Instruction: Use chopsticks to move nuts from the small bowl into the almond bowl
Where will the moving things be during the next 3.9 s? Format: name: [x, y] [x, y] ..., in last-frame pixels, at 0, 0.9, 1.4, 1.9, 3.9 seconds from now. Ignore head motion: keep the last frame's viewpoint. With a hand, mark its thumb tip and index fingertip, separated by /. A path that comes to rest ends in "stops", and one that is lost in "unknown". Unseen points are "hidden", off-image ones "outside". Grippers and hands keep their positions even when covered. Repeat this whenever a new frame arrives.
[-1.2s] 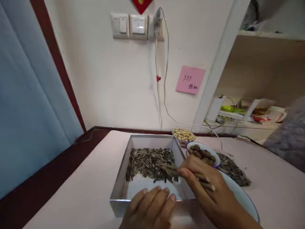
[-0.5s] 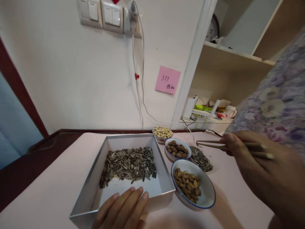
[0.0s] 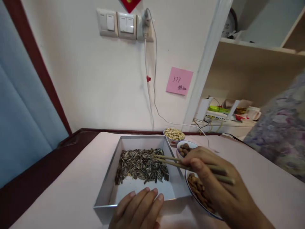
pair of wooden chopsticks: [191, 165] [172, 171] [257, 152] [195, 164] [200, 164]
right hand: [192, 159]/[186, 169] [171, 163]/[174, 180] [251, 142]/[244, 149] [197, 159]/[188, 167] [198, 157]/[192, 166]

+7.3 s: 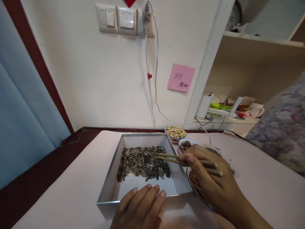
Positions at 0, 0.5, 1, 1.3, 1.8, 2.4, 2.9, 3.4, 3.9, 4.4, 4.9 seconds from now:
pair of wooden chopsticks: [187, 162] [257, 154] [204, 162] [179, 163] [177, 163] [188, 161] [249, 152] [177, 161] [176, 161] [175, 163] [234, 153]
right hand: [188, 154]/[186, 168] [245, 141]/[245, 153] [199, 153]/[195, 165] [174, 157]/[176, 170] [172, 157]/[173, 170] [187, 156]/[186, 170] [240, 140]/[241, 151] [174, 155]/[175, 167] [172, 156]/[174, 167] [173, 157]/[176, 171] [228, 144]/[220, 152]

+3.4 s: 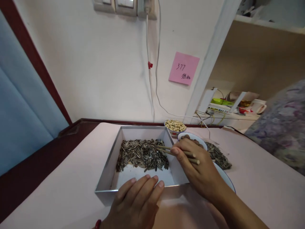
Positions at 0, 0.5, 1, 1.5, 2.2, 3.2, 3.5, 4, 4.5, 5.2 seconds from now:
pair of wooden chopsticks: [177, 153] [176, 153] [175, 155] [240, 145] [257, 140] [182, 157] [169, 160] [162, 164] [194, 157] [187, 159]
right hand: [175, 147]/[175, 159] [173, 148]/[173, 159] [173, 149]/[176, 163] [234, 136]/[224, 145] [249, 131]/[245, 141] [180, 149]/[178, 162] [168, 156]/[165, 165] [162, 163]/[160, 172] [194, 154]/[185, 156] [181, 152]/[183, 167]

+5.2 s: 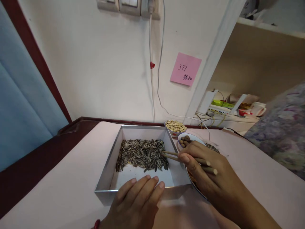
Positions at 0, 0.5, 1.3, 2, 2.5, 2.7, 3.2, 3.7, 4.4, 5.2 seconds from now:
pair of wooden chopsticks: [188, 160] [179, 160] [182, 157] [185, 155] [177, 157] [179, 157] [282, 149] [224, 154] [175, 158] hidden
right hand: [181, 154]/[183, 168] [173, 152]/[177, 168] unknown

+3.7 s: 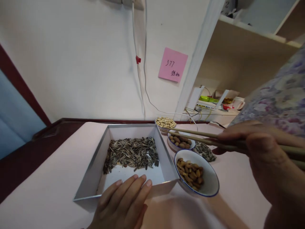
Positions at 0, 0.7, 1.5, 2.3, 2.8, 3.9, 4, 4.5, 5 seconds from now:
pair of wooden chopsticks: [205, 148] [161, 156] hidden [168, 159] [161, 161] [237, 144] [213, 148] [162, 159] [160, 159]

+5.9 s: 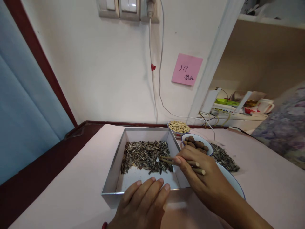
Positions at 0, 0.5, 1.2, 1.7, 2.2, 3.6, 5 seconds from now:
pair of wooden chopsticks: [182, 163] [265, 152] [208, 155] [182, 158] [184, 158] [263, 147] [187, 157]
right hand: [176, 156]/[182, 172] [263, 141]/[249, 153] [206, 147]/[199, 157] [176, 151]/[180, 165] [180, 152]/[184, 168] [256, 136]/[237, 143] [182, 148]/[187, 164]

